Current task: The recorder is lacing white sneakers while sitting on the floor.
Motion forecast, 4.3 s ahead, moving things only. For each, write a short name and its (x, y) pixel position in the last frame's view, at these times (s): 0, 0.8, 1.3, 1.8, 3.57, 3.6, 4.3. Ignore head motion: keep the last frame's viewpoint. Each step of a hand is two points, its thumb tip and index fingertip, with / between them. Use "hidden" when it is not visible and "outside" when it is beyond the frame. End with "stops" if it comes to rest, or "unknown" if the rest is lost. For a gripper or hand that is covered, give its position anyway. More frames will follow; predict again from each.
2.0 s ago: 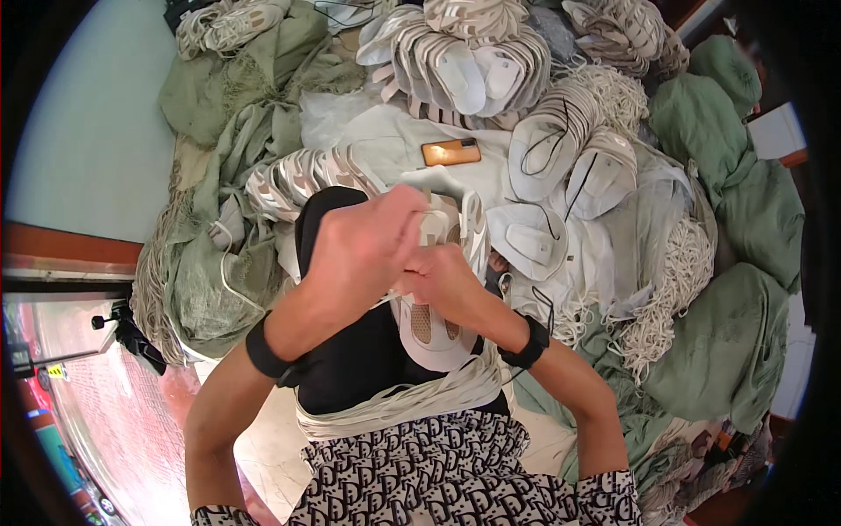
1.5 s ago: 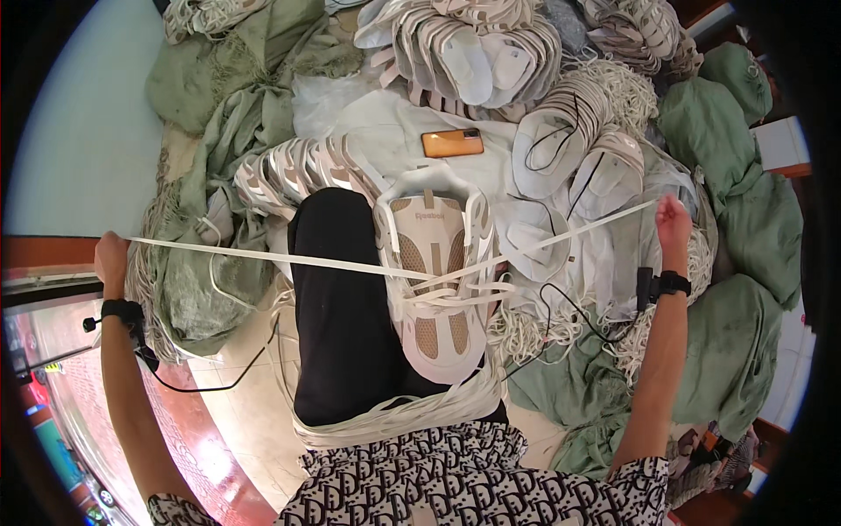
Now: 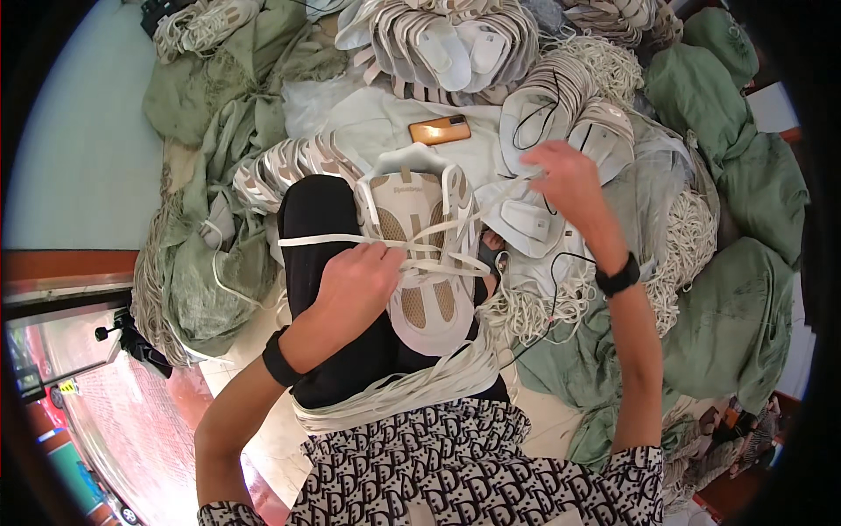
left hand: (391, 275)/(397, 259) (391, 271)/(393, 267) (396, 274)/(403, 260) (391, 271)/(396, 260) (394, 269)/(401, 256) (392, 268)/(401, 256) (380, 242)/(388, 233)
right hand: (534, 184)/(527, 166) (438, 244)/(427, 230) (435, 244)/(424, 227) (430, 245)/(419, 225) (432, 243)/(423, 226) (436, 240)/(428, 224) (472, 262)/(474, 252)

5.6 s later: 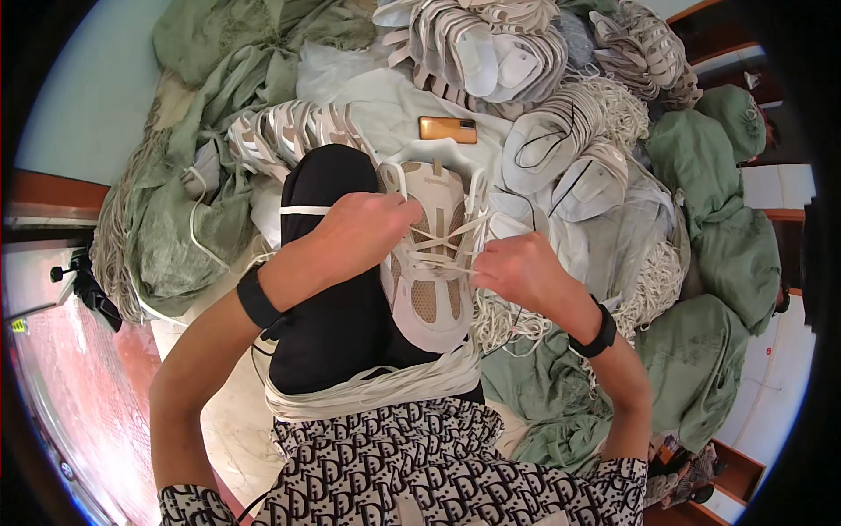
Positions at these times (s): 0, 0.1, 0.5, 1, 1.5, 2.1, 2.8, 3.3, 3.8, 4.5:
flat white shoelace: (434, 251) (433, 252) (418, 252) (419, 250) (435, 248) (435, 253) (434, 256) (417, 248) (414, 257) (426, 260)
left hand: (398, 227)/(403, 219) (395, 229)/(400, 221) (206, 193)/(210, 189) (234, 158)/(239, 149) (135, 133)/(151, 115) (64, 264)/(64, 266) (109, 194)/(119, 180) (392, 232)/(390, 228) (380, 243)/(382, 241) (401, 242)/(396, 246)
right hand: (489, 270)/(486, 261) (485, 283)/(487, 275) (457, 263)/(466, 255) (473, 234)/(466, 212) (610, 203)/(602, 199) (695, 242)/(693, 241) (663, 250)/(661, 233) (426, 231)/(422, 235) (422, 249)/(416, 252) (463, 250)/(456, 248)

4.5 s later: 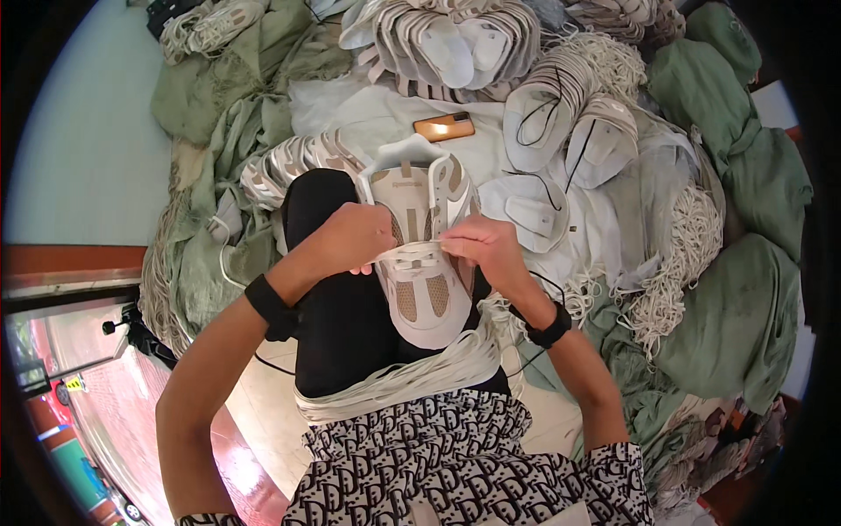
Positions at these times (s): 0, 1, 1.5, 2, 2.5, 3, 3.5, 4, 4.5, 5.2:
flat white shoelace: (415, 255) (416, 256) (423, 258) (419, 258) (419, 261) (383, 245) (408, 234) (412, 238) stops
left hand: (387, 244)/(385, 248) (424, 225)/(429, 230) (424, 233)/(433, 238) (428, 229)/(427, 240) (427, 235)/(425, 235) (270, 219)/(282, 224) (154, 198)/(164, 193) (301, 217)/(304, 189) (377, 242)/(376, 230) (372, 237)/(372, 233)
right hand: (449, 239)/(445, 238) (450, 240)/(453, 235) (456, 237)/(458, 231) (453, 242)/(454, 228) (450, 239)/(438, 211) (438, 236)/(430, 204) (643, 122)/(633, 116) (605, 147)/(608, 121) (456, 246)/(449, 235) (433, 225)/(416, 210)

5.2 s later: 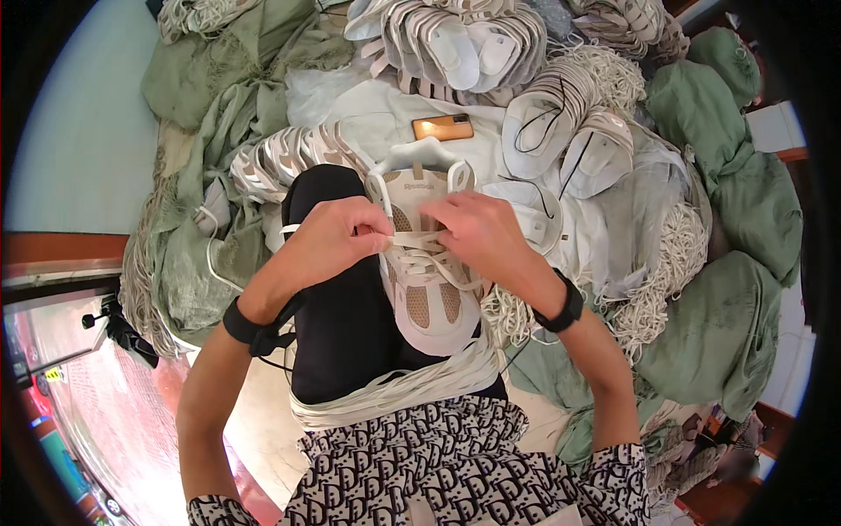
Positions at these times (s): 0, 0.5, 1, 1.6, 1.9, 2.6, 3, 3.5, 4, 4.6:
left hand: (381, 241)/(381, 237) (378, 238)/(382, 223) (368, 226)/(376, 208) (412, 245)/(418, 234) (408, 240)/(411, 229) (440, 231)/(440, 240) (437, 238)/(433, 243) (388, 224)/(388, 204) (250, 214)/(258, 202) (239, 215)/(244, 211)
right hand: (445, 232)/(429, 216) (525, 191)/(520, 181) (463, 265)/(448, 244) (467, 250)/(457, 206) (454, 250)/(445, 228) (474, 210)/(476, 191) (453, 253)/(449, 235) (485, 246)/(483, 245) (455, 246)/(455, 239) (502, 234)/(498, 239)

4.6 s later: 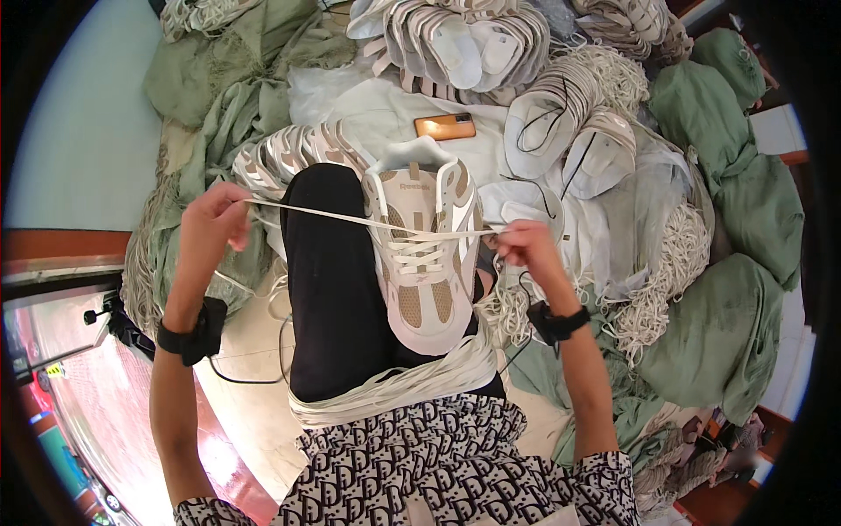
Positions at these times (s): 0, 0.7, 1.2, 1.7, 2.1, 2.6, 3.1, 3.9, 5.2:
white and beige sneaker upper: (420, 246) (420, 246) (420, 246) (420, 246) (430, 246) (434, 252) (436, 256) (421, 251) (403, 255)
flat white shoelace: (415, 243) (413, 245) (418, 248) (411, 254) (412, 247) (408, 260) (409, 281) (417, 271) (406, 274)
left hand: (240, 213)/(245, 208) (94, 252)/(89, 237) (90, 282)/(88, 279) (74, 243)/(77, 231) (369, 223)/(371, 216) (376, 242)/(376, 238) (374, 259)/(379, 253) (391, 250)/(383, 251) (417, 249)/(413, 253)
right hand: (502, 234)/(498, 238) (731, 187)/(724, 183) (741, 216)/(735, 208) (757, 225)/(758, 217) (437, 223)/(430, 225) (415, 250)/(408, 248) (412, 275)/(403, 270) (463, 251)/(457, 253) (444, 249)/(440, 213)

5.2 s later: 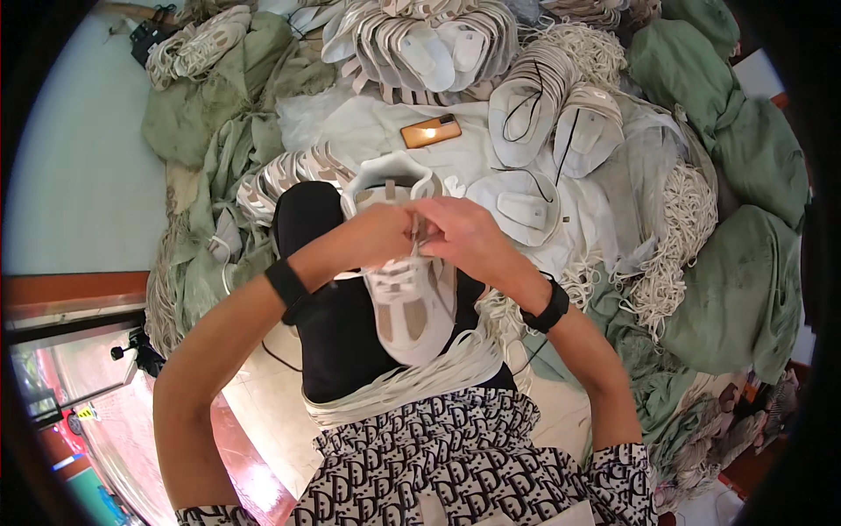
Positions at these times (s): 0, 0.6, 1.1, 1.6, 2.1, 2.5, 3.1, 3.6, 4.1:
white and beige sneaker upper: (403, 259) (414, 254) (420, 252) (417, 252) (414, 252) stops
flat white shoelace: (396, 272) (381, 260) (400, 248) (410, 249) (406, 248) (400, 247) (393, 248) (399, 249) (369, 253)
left hand: (403, 248)/(401, 253) (310, 230)/(321, 235) (165, 236)/(168, 228) (372, 260)/(374, 254) (349, 241)/(350, 224) (346, 238)/(345, 226) (218, 243)/(217, 245) (197, 193)/(212, 182) (310, 160)/(341, 164)
right hand: (428, 244)/(418, 211) (416, 241)/(408, 229) (658, 125)/(648, 118) (657, 106)/(647, 100) (685, 118)/(676, 113) (482, 249)/(466, 218) (447, 224)/(427, 203) (486, 199)/(482, 196) (393, 144)/(376, 101)

